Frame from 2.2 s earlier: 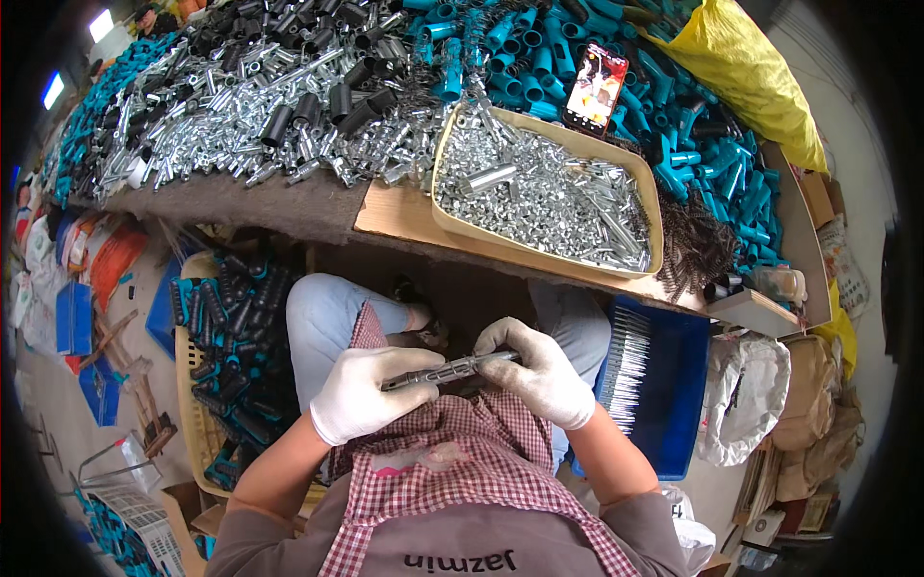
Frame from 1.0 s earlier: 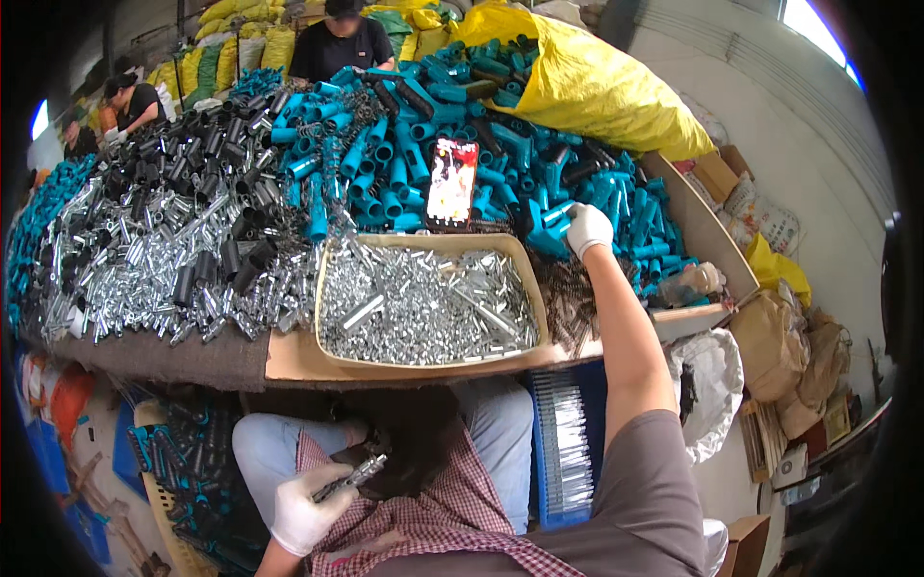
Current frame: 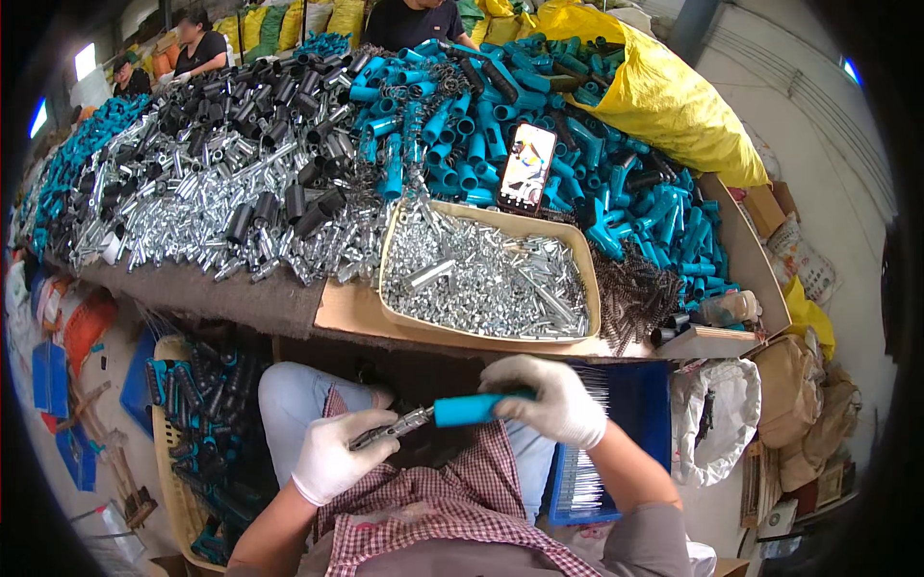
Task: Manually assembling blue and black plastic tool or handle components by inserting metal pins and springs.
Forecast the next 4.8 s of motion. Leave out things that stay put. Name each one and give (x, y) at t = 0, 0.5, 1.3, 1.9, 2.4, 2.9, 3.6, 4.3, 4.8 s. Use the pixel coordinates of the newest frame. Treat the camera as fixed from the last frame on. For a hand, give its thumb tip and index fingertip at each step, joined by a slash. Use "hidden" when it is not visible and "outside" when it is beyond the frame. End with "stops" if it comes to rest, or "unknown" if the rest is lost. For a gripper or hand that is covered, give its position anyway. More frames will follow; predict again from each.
metal inner mechanism assembly: (394, 428) (377, 478) (387, 485) (425, 452) (418, 453) (410, 449) hidden hidden (419, 444)
teal plastic tube housing: (476, 410) (419, 470) (430, 476) (425, 452) (417, 454) (407, 452) (387, 457) (403, 465) (420, 443)
left hand: (392, 446)/(384, 421) (405, 496)/(397, 453) (423, 505)/(419, 460) (420, 483)/(415, 443) (414, 484)/(407, 446) (406, 481)/(397, 443) (406, 473)/(398, 440) (414, 488)/(413, 452) (409, 470)/(405, 432)
right hand: (503, 408)/(492, 373) (432, 476)/(417, 439) (443, 475)/(421, 437) (528, 301)/(525, 296) (544, 320)/(546, 312) (545, 306)/(544, 299) (416, 458)/(412, 448) (415, 472)/(424, 458) (470, 310)/(477, 301)

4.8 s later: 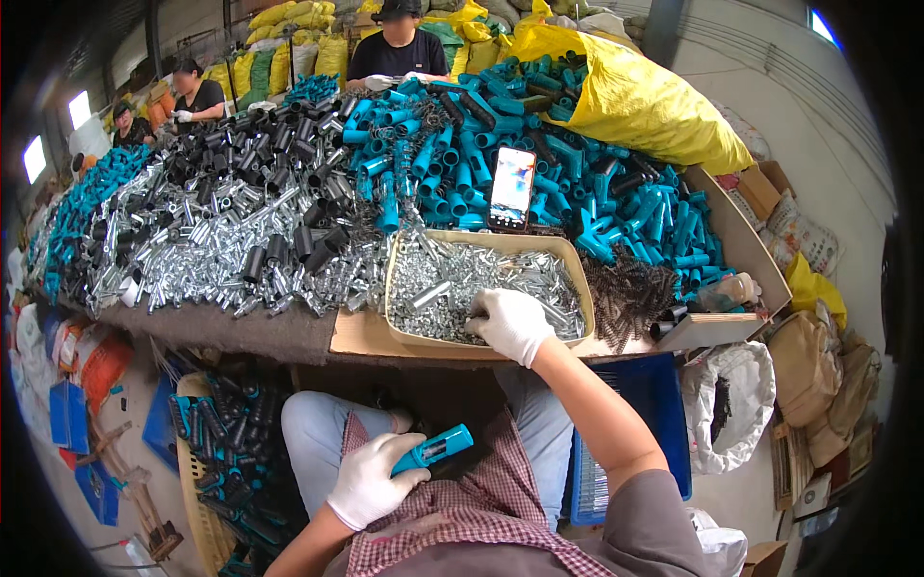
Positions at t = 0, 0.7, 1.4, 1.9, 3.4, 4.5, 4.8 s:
teal plastic tube housing: (435, 449) (431, 441) (415, 456) (433, 441) (368, 403) (389, 428) (411, 447)
black plastic grip sleeve: hidden hidden hidden hidden hidden (407, 374) (423, 413)
left hand: (426, 475)/(419, 439) (414, 466)/(411, 410) (424, 472)/(410, 419) (422, 467)/(416, 432) (361, 431)/(365, 403) (374, 443)/(385, 424) (408, 439)/(419, 425)
right hand: (472, 324)/(479, 316) (428, 410)/(427, 407) (441, 465)/(424, 434) (472, 325)/(480, 319) (364, 415)/(365, 394) (414, 353)/(407, 329) (430, 418)/(432, 373)

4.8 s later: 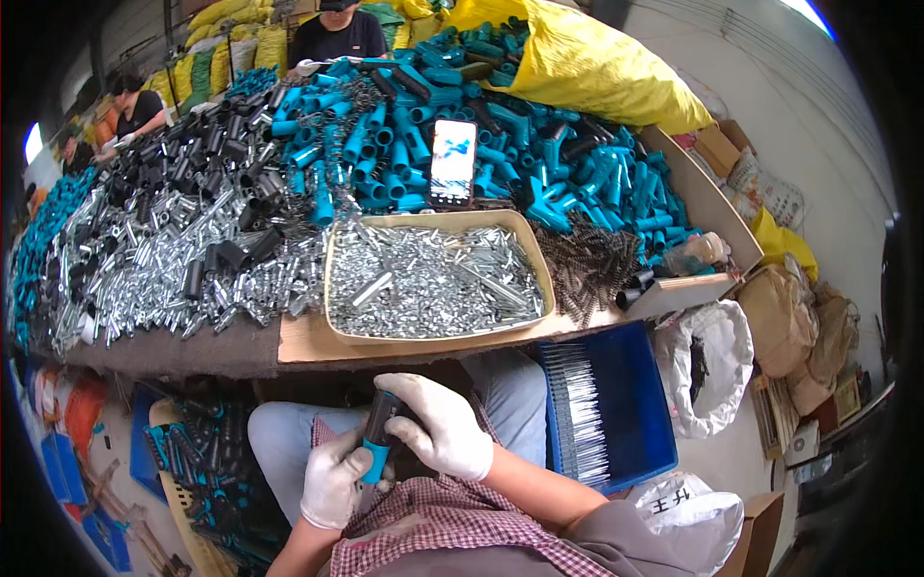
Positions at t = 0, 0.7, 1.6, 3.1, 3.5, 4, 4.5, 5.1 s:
teal plastic tube housing: (375, 456) (392, 447) (373, 429) (395, 436) (375, 449) (347, 484) (362, 516) (348, 487)
black plastic grip sleeve: (383, 418) (403, 437) (382, 419) (405, 426) (387, 436) (362, 478) (377, 509) (363, 484)
dark coil spring: hidden (558, 251) (475, 274) (438, 397) hidden hidden hidden hidden
teal and black pistol-grip handle: hidden hidden hidden (505, 257) (422, 354) (432, 447) (436, 475) (432, 479)
left hand: (371, 448)/(382, 428) (409, 465)/(388, 424) (399, 451)/(372, 406) (411, 460)/(385, 411) (399, 466)/(378, 423) (376, 513)/(357, 456) (374, 534)/(386, 499) (362, 493)/(351, 454)
right hand: (390, 423)/(385, 376) (554, 257)/(557, 252) (500, 283)/(492, 275) (528, 291)/(501, 266) (414, 421)/(394, 372) (448, 485)/(407, 439) (445, 485)/(406, 485) (442, 493)/(400, 458)

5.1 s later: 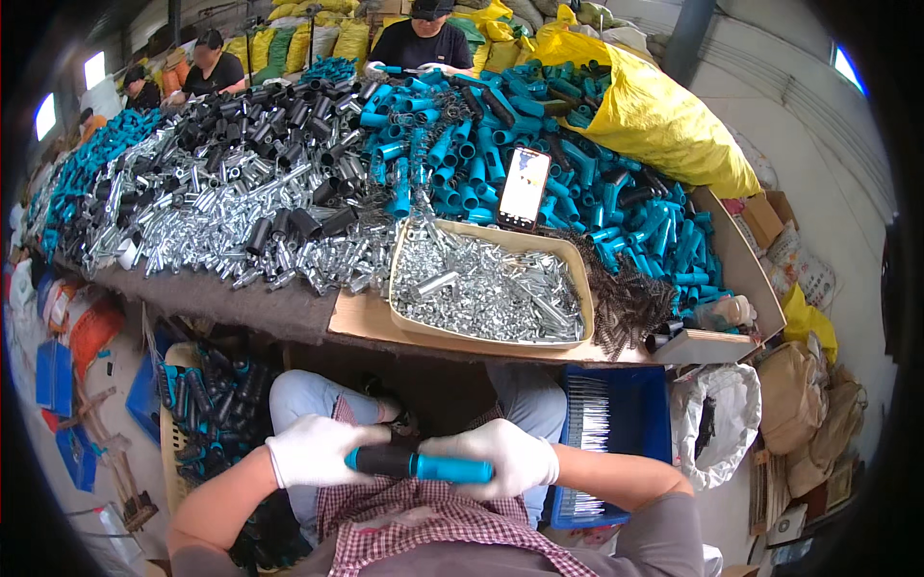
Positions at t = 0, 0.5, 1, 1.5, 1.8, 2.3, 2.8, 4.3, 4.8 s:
metal inner mechanism assembly: hidden hidden hidden hidden hidden hidden (382, 404) (397, 455) (394, 455)
teal plastic tube housing: (368, 460) (365, 466) (359, 455) (352, 444) (348, 437) (410, 475) (406, 430) hidden hidden
black plastic grip sleeve: (384, 460) (379, 464) (383, 468) (360, 444) (362, 435) (431, 479) (428, 450) hidden hidden
teal and black pistol-grip handle: (450, 469) (457, 441) (423, 458) (414, 413) (434, 424) (471, 486) (457, 478) (509, 444) (512, 443)
left hand: (378, 470)/(378, 431) (381, 474)/(374, 456) (383, 476)/(373, 463) (387, 468)/(375, 449) (359, 444)/(354, 432) (399, 475)/(395, 459) (291, 289)/(283, 272) (363, 461)/(366, 447) (367, 464)/(368, 447)
right hand: (458, 482)/(427, 442) (495, 391)/(460, 381) (445, 450)/(422, 430) (462, 447)/(445, 426) (464, 405)/(446, 414) (417, 429)/(413, 432) (394, 448)/(391, 427) (392, 477)/(388, 450) (392, 475)/(387, 448)

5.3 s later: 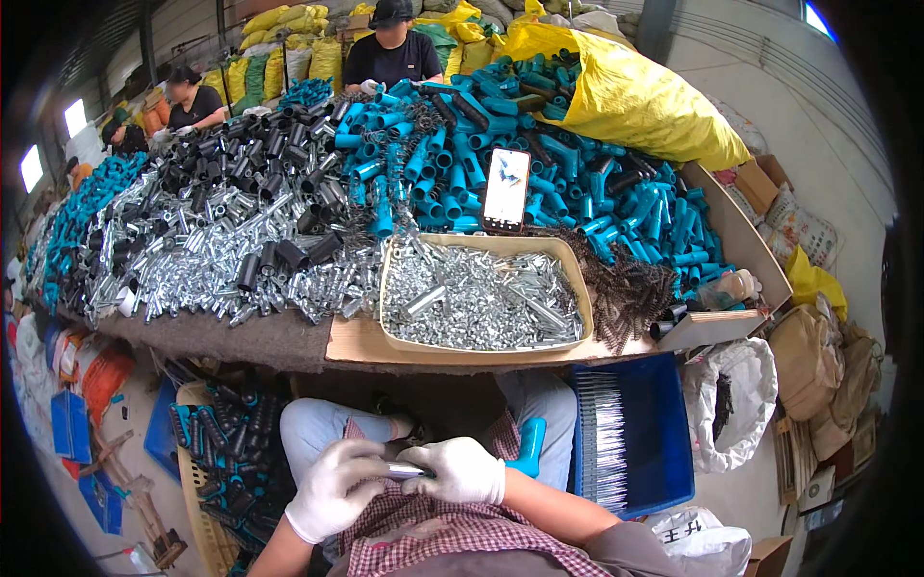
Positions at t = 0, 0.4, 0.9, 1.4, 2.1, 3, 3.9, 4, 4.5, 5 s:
black plastic grip sleeve: hidden hidden hidden hidden hidden (419, 442) (428, 449) (434, 440) (435, 434) (436, 428)
teal and black pistol-grip handle: (530, 447) (534, 446) (532, 442) (532, 443) (529, 437) (395, 470) hidden hidden hidden hidden
left hand: (377, 482)/(375, 458) (375, 477)/(376, 464) (374, 490)/(372, 467) (383, 485)/(379, 462) (383, 485)/(376, 466) (396, 491)/(386, 454) (440, 459)/(425, 438) (444, 451)/(428, 433) (431, 452)/(421, 442) (430, 447)/(425, 432)
right hand: (403, 492)/(401, 462) (407, 490)/(402, 462) (408, 492)/(402, 464) (407, 490)/(402, 461) (408, 495)/(402, 464) (439, 408)/(436, 409) (418, 434)/(422, 437) (421, 429)/(424, 434) (415, 415)/(418, 414) (449, 410)/(445, 411)

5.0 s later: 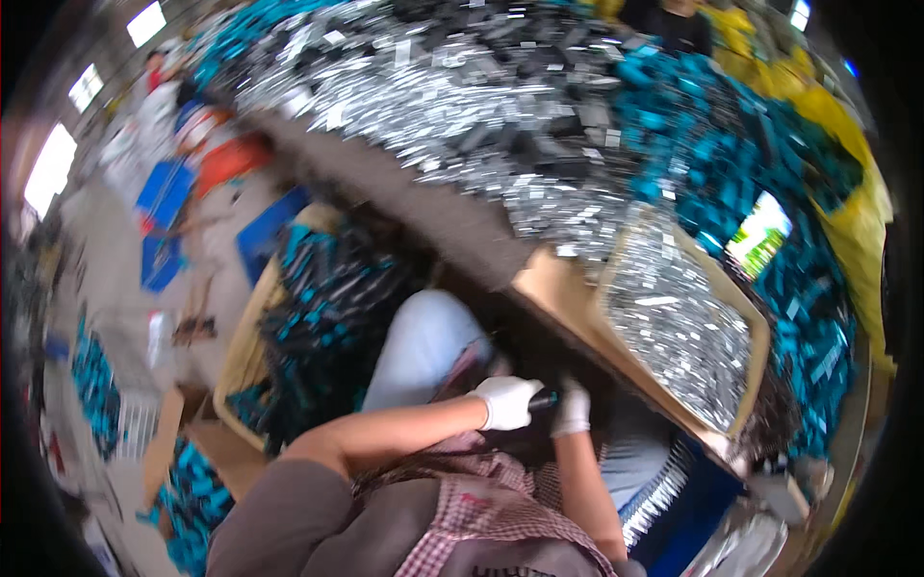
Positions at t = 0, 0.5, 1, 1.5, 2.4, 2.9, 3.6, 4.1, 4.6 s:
black plastic grip sleeve: (541, 401) (211, 344) hidden hidden hidden hidden hidden hidden hidden
large shiny metal cylinder: (652, 300) (652, 300) (652, 300) (652, 300) (632, 299) (670, 300) (572, 380) (532, 430) (502, 392)
slotted metal tube: hidden hidden hidden hidden hidden hidden (516, 354) (526, 387) (536, 420)
thin metal rod: hidden hidden hidden hidden hidden hidden (601, 395) (482, 408) hidden
left hand: (523, 415)/(527, 396) (166, 371)/(167, 328) (301, 354)/(265, 335) (405, 305)/(407, 276) (498, 93)/(501, 89) (496, 100)/(488, 96) (489, 350)/(508, 332) (531, 468)/(548, 412) (507, 422)/(500, 365)
right hand: (552, 382)/(547, 378) (560, 407)/(557, 396) (561, 403)/(558, 397) (537, 386)/(532, 375) (636, 321)/(652, 294) (667, 314)/(684, 299) (577, 397)/(603, 371) (572, 424)/(544, 413) (704, 324)/(718, 318)

